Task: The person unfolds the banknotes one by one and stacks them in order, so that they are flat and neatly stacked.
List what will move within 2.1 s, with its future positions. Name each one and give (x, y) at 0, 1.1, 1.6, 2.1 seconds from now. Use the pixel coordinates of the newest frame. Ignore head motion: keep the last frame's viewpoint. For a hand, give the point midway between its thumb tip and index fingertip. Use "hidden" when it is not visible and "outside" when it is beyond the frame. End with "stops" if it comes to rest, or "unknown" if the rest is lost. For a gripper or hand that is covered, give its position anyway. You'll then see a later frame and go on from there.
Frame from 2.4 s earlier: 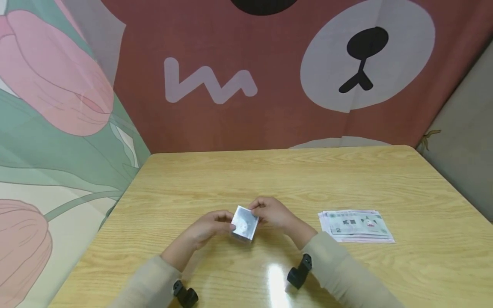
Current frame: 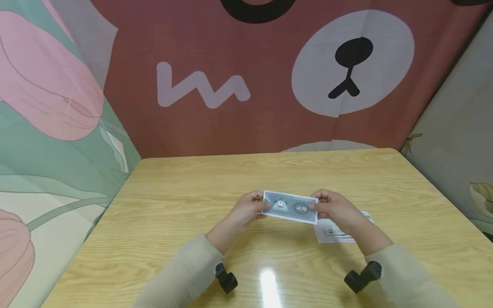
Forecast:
gray-green toy banknote: (290, 207) (337, 210) (349, 217) (350, 221)
left hand: (272, 204) (316, 208) (328, 215) (329, 220)
right hand: (311, 206) (359, 207) (372, 216) (374, 221)

